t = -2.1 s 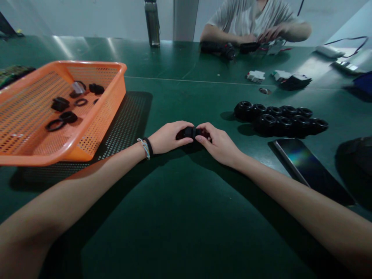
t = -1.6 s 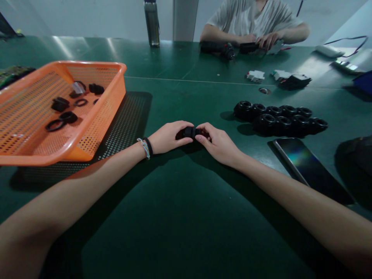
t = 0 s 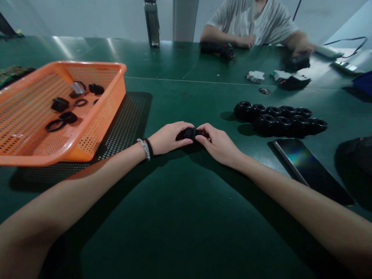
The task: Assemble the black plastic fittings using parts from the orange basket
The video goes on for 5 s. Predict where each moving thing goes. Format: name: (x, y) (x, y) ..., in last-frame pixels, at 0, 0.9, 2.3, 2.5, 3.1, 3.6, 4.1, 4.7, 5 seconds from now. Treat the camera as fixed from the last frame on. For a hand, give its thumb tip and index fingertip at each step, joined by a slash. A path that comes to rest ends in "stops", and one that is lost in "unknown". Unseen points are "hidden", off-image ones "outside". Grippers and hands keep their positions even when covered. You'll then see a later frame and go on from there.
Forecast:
left hand: (191, 141)/(195, 130) (193, 143)/(196, 130) (194, 147)/(197, 128) (195, 145)/(197, 128) (195, 138)/(191, 138) (198, 142)/(194, 132) (200, 146)/(194, 132) (198, 133)/(192, 141) (202, 134)/(193, 142)
right hand: (196, 136)/(195, 135) (196, 136)/(193, 132) (194, 142)/(191, 135) (194, 140)/(191, 133) (196, 140)/(195, 130) (197, 141)/(195, 131) (196, 138)/(194, 136) (197, 141)/(194, 128) (199, 141)/(196, 130)

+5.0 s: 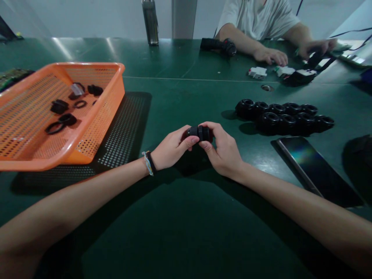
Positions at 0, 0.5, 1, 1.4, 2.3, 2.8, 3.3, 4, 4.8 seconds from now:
left hand: (202, 135)/(194, 142) (205, 146)/(197, 133) (201, 135)/(196, 138) (204, 138)/(197, 138) (204, 140)/(197, 131) (199, 133)/(192, 143) (203, 140)/(195, 137) (204, 140)/(195, 137) (202, 142)/(196, 140)

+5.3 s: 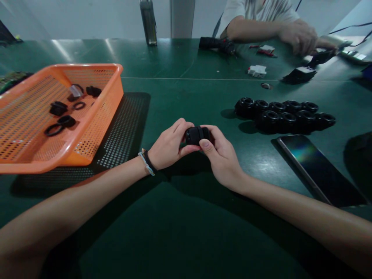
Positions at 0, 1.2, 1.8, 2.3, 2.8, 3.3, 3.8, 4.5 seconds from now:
left hand: (203, 152)/(196, 133) (201, 142)/(194, 142) (204, 147)/(195, 134) (202, 134)/(193, 147) (202, 137)/(194, 144) (206, 145)/(196, 135) (195, 140)/(191, 132) (190, 139)/(191, 129)
right hand: (199, 138)/(195, 134) (198, 139)/(195, 131) (199, 136)/(195, 133) (200, 139)/(195, 128) (199, 139)/(195, 130) (201, 136)/(196, 135) (201, 133)/(198, 119) (197, 136)/(193, 126)

